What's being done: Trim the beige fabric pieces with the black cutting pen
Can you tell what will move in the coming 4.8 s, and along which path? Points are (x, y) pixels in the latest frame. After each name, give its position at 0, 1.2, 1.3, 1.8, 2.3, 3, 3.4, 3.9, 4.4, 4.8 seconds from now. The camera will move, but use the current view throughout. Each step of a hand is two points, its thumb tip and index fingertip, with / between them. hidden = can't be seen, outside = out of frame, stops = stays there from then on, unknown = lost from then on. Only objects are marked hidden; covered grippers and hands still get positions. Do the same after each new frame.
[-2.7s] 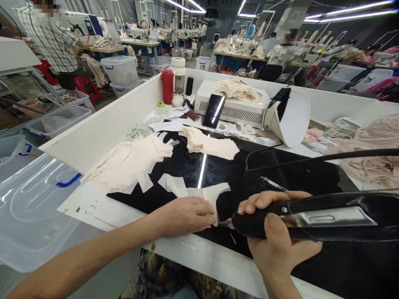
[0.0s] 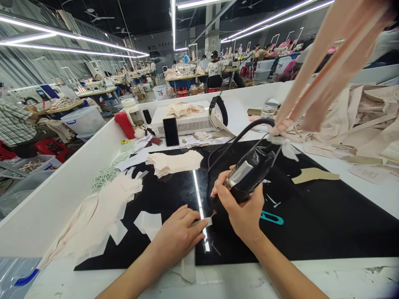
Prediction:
black cutting pen: (246, 176) (246, 181) (245, 181) (252, 190) (251, 186) (247, 185) (252, 189) (251, 191) (253, 192) (263, 205)
beige fabric piece: (179, 238) (178, 238) (178, 238) (182, 241) (184, 244) (184, 244) (185, 243) (185, 244) (183, 246) (183, 240)
left hand: (202, 233)/(209, 222) (203, 234)/(209, 222) (203, 235)/(209, 222) (196, 240)/(201, 231) (198, 240)/(202, 233) (198, 239)/(203, 233) (197, 238)/(203, 232) (197, 239)/(203, 233) (195, 241)/(202, 231) (186, 246)/(198, 234)
right hand: (214, 183)/(231, 174) (215, 190)/(233, 178) (215, 189)/(232, 179) (219, 196)/(236, 185) (218, 189)/(235, 178) (218, 187)/(234, 177) (219, 192)/(234, 180) (217, 197)/(232, 183) (219, 197)/(236, 184) (220, 206)/(240, 193)

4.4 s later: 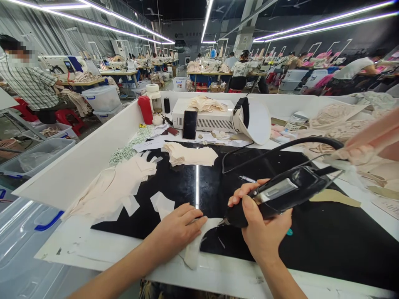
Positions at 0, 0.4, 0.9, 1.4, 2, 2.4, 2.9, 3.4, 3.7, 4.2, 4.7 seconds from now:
black cutting pen: (279, 194) (289, 208) (296, 219) (299, 225) (287, 225) (273, 205) (263, 195) (269, 210) (267, 216) (258, 203) (254, 198)
beige fabric piece: (189, 230) (188, 226) (187, 221) (187, 220) (186, 223) (187, 222) (187, 221) (190, 226) stops
left hand: (201, 229)/(208, 222) (190, 231)/(203, 224) (189, 229)/(201, 226) (195, 234)/(203, 229) (211, 277)/(212, 237) (212, 280)/(212, 237) (211, 278)/(211, 237) (207, 281)/(208, 241) (202, 289)/(206, 246) stops
right hand: (240, 192)/(260, 184) (241, 201)/(265, 193) (240, 209)/(266, 201) (239, 216)/(264, 207) (246, 215)/(263, 207) (230, 201)/(248, 191) (222, 194)/(240, 184) (226, 207)/(245, 195) (226, 212)/(239, 205) (219, 199)/(239, 190) (218, 195)/(236, 187)

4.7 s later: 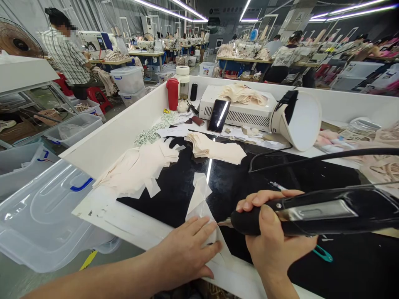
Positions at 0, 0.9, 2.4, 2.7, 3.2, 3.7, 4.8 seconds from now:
black cutting pen: (312, 213) (354, 237) (345, 237) (337, 233) (324, 220) (316, 211) (324, 231)
beige fabric piece: (204, 218) (202, 207) (200, 211) (200, 211) (200, 210) (200, 209) (204, 225)
left hand: (214, 280)/(223, 244) (200, 227)/(207, 219) (215, 236)/(220, 233) (212, 237)/(220, 234) (211, 234)/(221, 233) (211, 236)/(219, 234) (209, 244)/(217, 234)
right hand: (256, 199)/(283, 195) (285, 222)/(311, 208) (278, 222)/(292, 213) (277, 220)/(297, 207) (267, 208)/(293, 197) (262, 200)/(288, 190) (267, 216)/(283, 208)

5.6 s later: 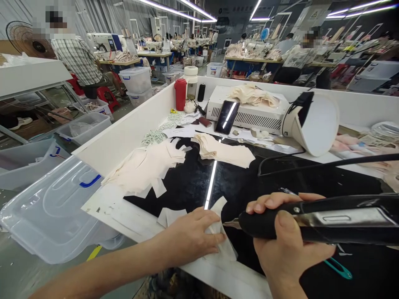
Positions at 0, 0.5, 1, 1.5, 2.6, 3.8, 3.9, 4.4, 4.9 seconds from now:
black cutting pen: (327, 220) (341, 241) (349, 243) (334, 235) (303, 207) (383, 199) stops
beige fabric piece: (211, 228) (218, 252) (211, 249) (208, 247) (208, 247) (208, 243) (208, 244) (213, 255) (212, 255)
teal thread snips: (338, 268) (338, 268) (338, 268) (338, 268) (338, 268) (325, 256) (329, 268) (264, 278) (262, 273)
left hand: (220, 253)/(224, 238) (228, 256)/(229, 238) (217, 227)/(221, 223) (210, 235)/(219, 229) (212, 234)/(220, 229) (219, 227)/(222, 230) (216, 229)/(227, 229) (229, 257)/(236, 251) (232, 266)/(213, 242)
right hand: (273, 206)/(300, 197) (284, 221)/(305, 213) (280, 221)/(307, 212) (269, 215)/(305, 212) (258, 197)/(285, 195) (315, 254)/(307, 253) (321, 269)/(312, 269) (236, 262)/(237, 271) (236, 255)/(232, 270)

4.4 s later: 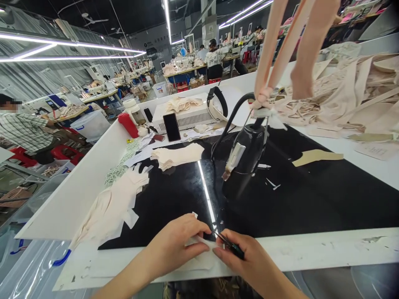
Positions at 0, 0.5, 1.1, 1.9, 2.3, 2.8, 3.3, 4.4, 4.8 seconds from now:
beige fabric piece: (195, 253) (189, 254) (188, 256) (188, 263) (188, 266) (185, 263) stops
teal thread snips: (231, 246) (222, 243) (222, 244) (211, 258) (210, 260) (207, 258) (206, 255) stops
left hand: (207, 246)/(210, 237) (204, 253)/(189, 241) (200, 251)/(198, 248) (196, 258)/(202, 254) (198, 261)/(203, 256) (194, 257)/(200, 255) (194, 256)/(200, 255) (195, 259)/(204, 259) (193, 258)/(203, 260)
right hand: (213, 247)/(219, 254) (204, 241)/(211, 255) (225, 247)/(213, 238) (214, 260)/(200, 249) (214, 257)/(198, 254) (211, 257)/(196, 256) (210, 256)/(197, 249) (206, 257)/(194, 257) (204, 256)/(197, 267)

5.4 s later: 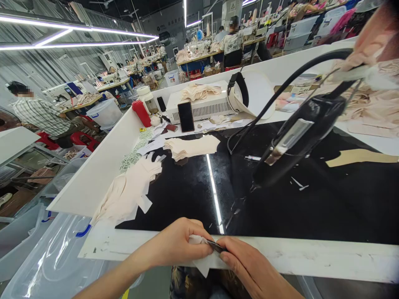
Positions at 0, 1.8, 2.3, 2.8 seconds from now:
beige fabric piece: (202, 254) (188, 205) (189, 148) (191, 147)
left hand: (210, 251)/(219, 255) (183, 207)/(187, 205) (168, 145)/(171, 146) (177, 153)/(182, 152)

